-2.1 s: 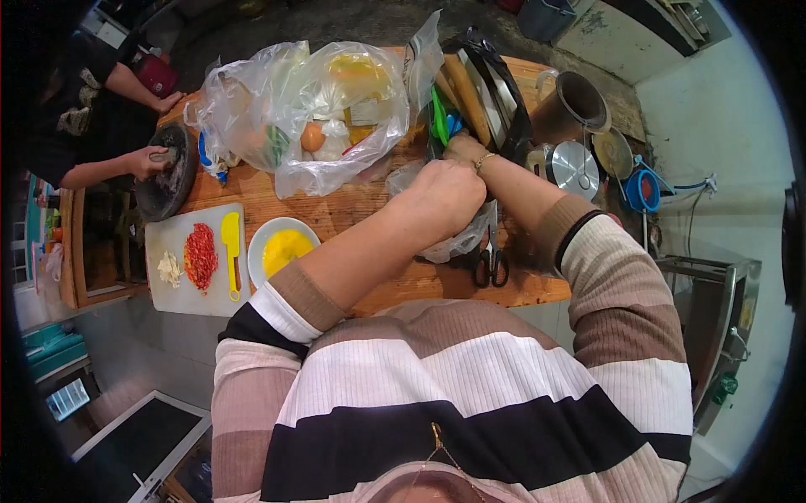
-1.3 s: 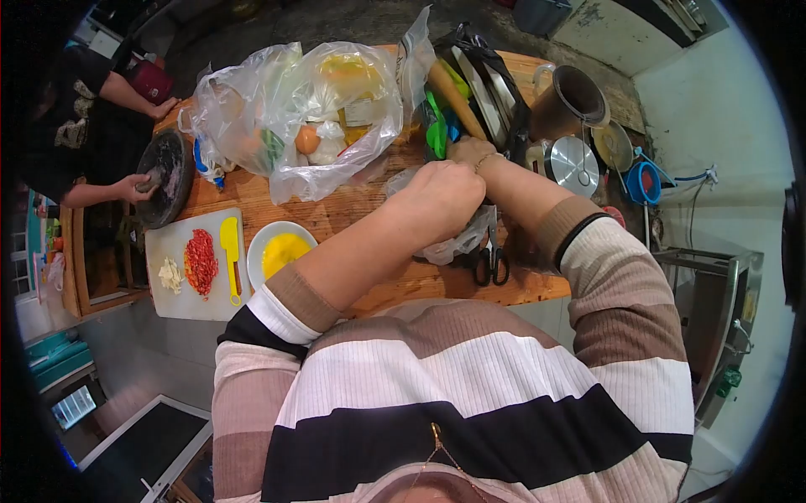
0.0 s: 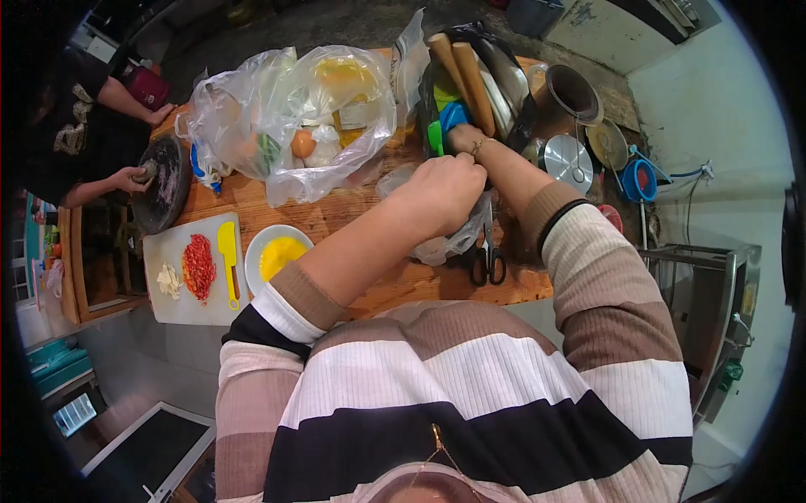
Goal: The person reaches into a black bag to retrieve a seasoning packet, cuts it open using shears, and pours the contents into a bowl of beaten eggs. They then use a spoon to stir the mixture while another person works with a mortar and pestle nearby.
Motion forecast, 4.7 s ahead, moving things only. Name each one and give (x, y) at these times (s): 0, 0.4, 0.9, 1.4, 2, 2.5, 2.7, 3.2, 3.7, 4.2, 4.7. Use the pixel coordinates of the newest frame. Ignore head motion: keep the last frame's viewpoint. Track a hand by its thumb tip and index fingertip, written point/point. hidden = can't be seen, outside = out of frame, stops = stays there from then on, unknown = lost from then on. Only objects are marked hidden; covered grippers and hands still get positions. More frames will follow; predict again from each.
thick wooden rolling pin: (474, 87) (475, 87) (487, 110) (492, 100) (442, 74) (442, 74) (442, 74) (442, 74) (442, 74) (442, 74) (465, 86)
green plastic mold: (436, 137) (436, 137) (447, 125) (427, 119) (432, 109) (432, 109) (432, 109) (432, 109) (432, 109) hidden hidden
left hand: (458, 203)/(464, 183) (461, 200)/(465, 184) (460, 203)/(464, 188) (442, 181)/(448, 171) (425, 157)/(430, 148) (432, 118)/(428, 111) (438, 121)/(432, 112) (435, 101)/(433, 96) (414, 103)/(413, 95) (412, 110)/(410, 95) (401, 121)/(397, 101)
right hand: (446, 145)/(450, 145) (447, 153)/(454, 152) (443, 144)/(455, 143) (432, 134)/(437, 134) (448, 142)/(450, 135) (454, 171)/(454, 161) (495, 190)/(499, 180) (501, 153)/(500, 149) (447, 97)/(437, 99) (418, 122)/(419, 117) (407, 122)/(404, 105)

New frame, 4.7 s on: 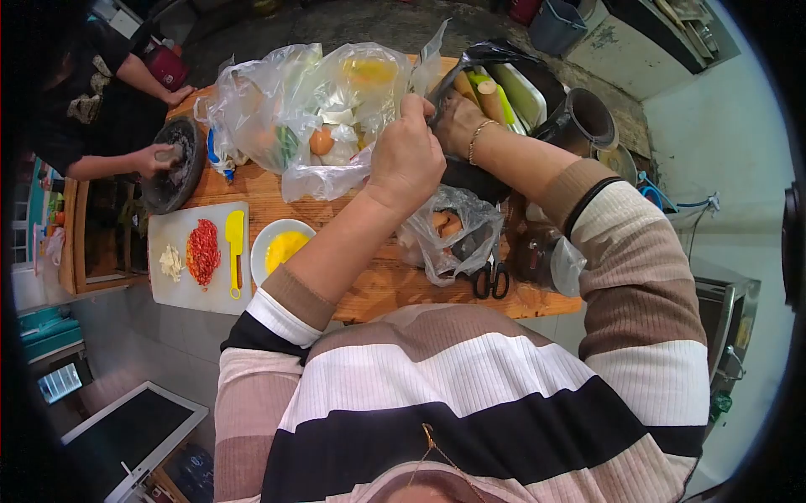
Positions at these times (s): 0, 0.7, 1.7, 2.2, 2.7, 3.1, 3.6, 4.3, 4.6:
white and pink sachet: hidden hidden hidden hidden hidden (463, 124) (501, 139) (392, 188) (301, 194)
thick wooden rolling pin: (491, 103) (514, 101) (492, 111) (491, 97) (491, 97) hidden hidden hidden hidden
left hand: (425, 130)/(423, 110) (435, 136)/(437, 123) (422, 134)/(426, 128) (418, 130)/(421, 126) (415, 125)/(418, 119) (415, 128)/(416, 120) (433, 142)/(422, 110) (396, 211)/(388, 190) (290, 200)/(302, 188)
right hand: (427, 130)/(425, 114) (478, 153)/(479, 153) (433, 139)/(436, 133) (439, 125)/(442, 122) (441, 127)/(432, 118) (466, 100)/(466, 91) (497, 113)/(490, 101) (420, 185)/(432, 160) (326, 209)/(339, 194)

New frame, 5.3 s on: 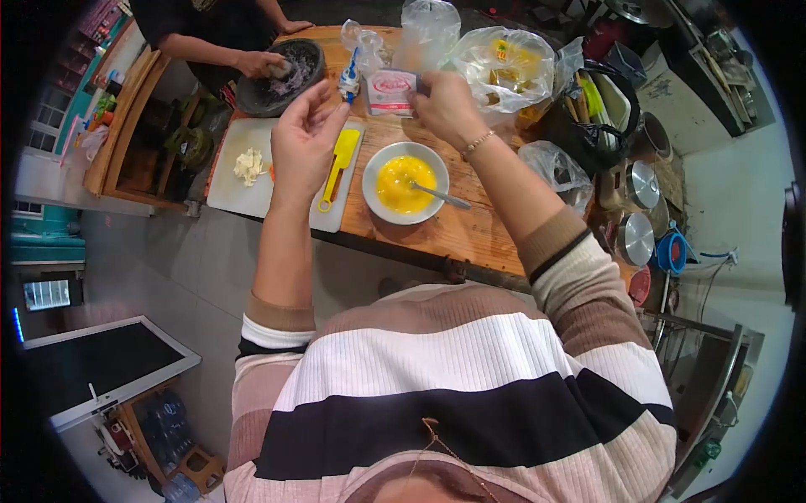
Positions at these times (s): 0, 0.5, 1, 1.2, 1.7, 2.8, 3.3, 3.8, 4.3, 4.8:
white and pink sachet: (392, 93) (415, 112) (419, 117) (416, 126) (410, 139) (407, 143) (377, 108) (372, 89) (381, 107) (367, 102)
left hand: (346, 105)/(328, 82) (370, 184)/(369, 168) (410, 181)/(409, 167) (413, 173)/(409, 162) (397, 131)/(390, 127) (404, 134)/(402, 122) (377, 99)/(374, 101) (372, 81)/(362, 80) (386, 94)/(378, 96) (364, 93)/(355, 93)
right hand: (414, 97)/(417, 96) (428, 115)/(431, 114) (429, 119)/(440, 116) (423, 127)/(432, 121) (431, 157)/(426, 144) (417, 149)/(420, 145) (406, 103)/(409, 95) (417, 130)/(420, 124) (418, 129)/(421, 122) (424, 129)/(427, 126)

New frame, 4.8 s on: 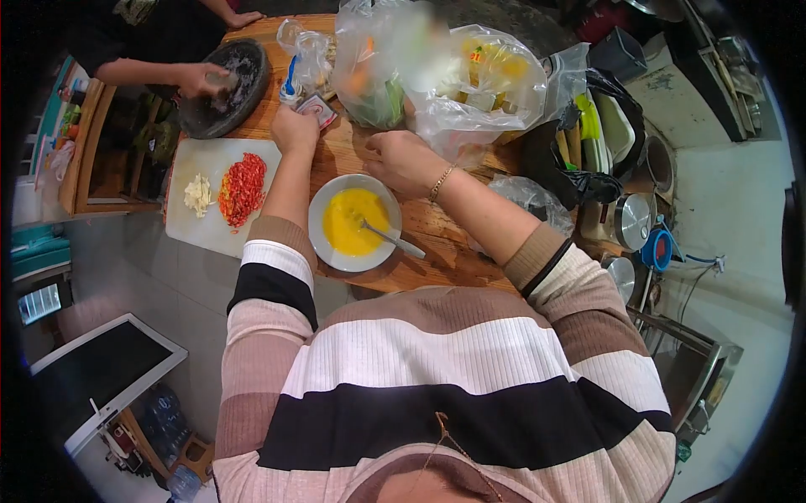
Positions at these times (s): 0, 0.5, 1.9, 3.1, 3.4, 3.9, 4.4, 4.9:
white and pink sachet: (316, 113) (333, 120) (364, 125) (385, 122) stops
left hand: (308, 110)/(299, 109) (323, 114)/(320, 115) (356, 134)/(339, 104) (530, 162)/(533, 160) (531, 161)/(532, 160) (536, 173)/(537, 172) (520, 172)/(524, 170) (533, 169)/(538, 166)
right hand: (370, 166)/(377, 157) (352, 139)/(353, 114) (381, 155)/(385, 157) (575, 210)/(554, 205) (599, 155)/(582, 149) (497, 150)/(494, 138) stops

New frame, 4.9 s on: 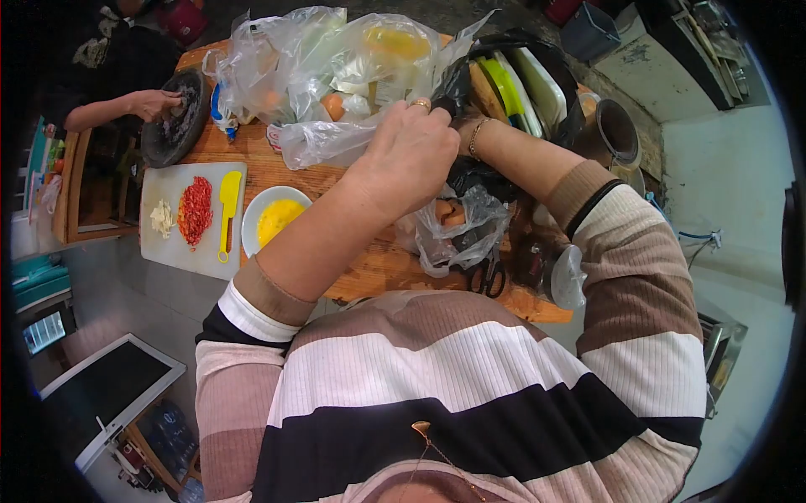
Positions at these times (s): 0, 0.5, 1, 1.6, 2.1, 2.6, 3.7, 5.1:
black plastic bag: (506, 111) (505, 106) (509, 107) (505, 104) (515, 108) (530, 113) (512, 118) (519, 116)
left hand: (429, 156)/(436, 152) (432, 153)/(440, 149) (432, 150)/(438, 149) (431, 152)/(438, 148) (439, 137)/(445, 131) (501, 121)/(498, 109) (470, 202)/(480, 185) (490, 203)/(494, 190)
right hand: (427, 141)/(429, 130) (427, 139)/(429, 132) (427, 135)/(430, 127) (432, 136)/(433, 130) (454, 141)/(451, 139) (578, 85)/(564, 88) (521, 179)/(519, 159) (512, 181)/(509, 178)

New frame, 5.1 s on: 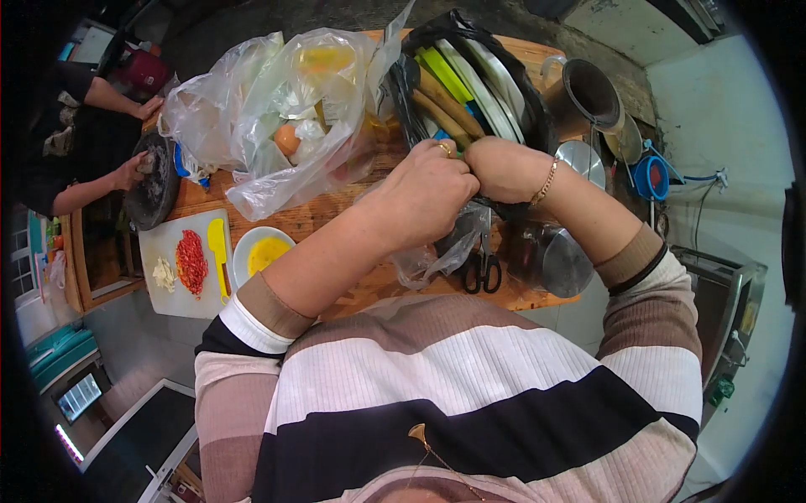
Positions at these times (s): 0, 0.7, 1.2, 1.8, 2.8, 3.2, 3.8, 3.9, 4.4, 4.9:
red seasoning packet: hidden hidden hidden hidden hidden (461, 108) (483, 52) (504, 33) (470, 203) (342, 332)
thick wooden rolling pin: (450, 104) (433, 87) (453, 109) (471, 130) (459, 139) (424, 101) (463, 140) (437, 113) stops
lime green dumpling mold: (446, 74) (446, 74) (455, 64) (455, 73) (483, 134) (482, 154) (470, 105) (465, 92) (445, 73) (445, 73)
left hand: (455, 209)/(456, 195) (469, 158)/(468, 133) (463, 132)/(466, 108) (444, 138)/(434, 103) (449, 154)/(456, 109) (440, 170)/(459, 138) (439, 103)/(429, 85) (435, 80)/(424, 54) (400, 106)/(485, 181) (328, 352)/(359, 323)
right hand: (480, 175)/(477, 172) (503, 127)/(491, 117) (522, 118)/(502, 97) (485, 109)/(494, 109) (517, 158)/(494, 123) (488, 137)/(476, 116) (516, 68)/(510, 66) (544, 46)/(529, 47) (507, 196)/(484, 197) (382, 306)/(389, 321)

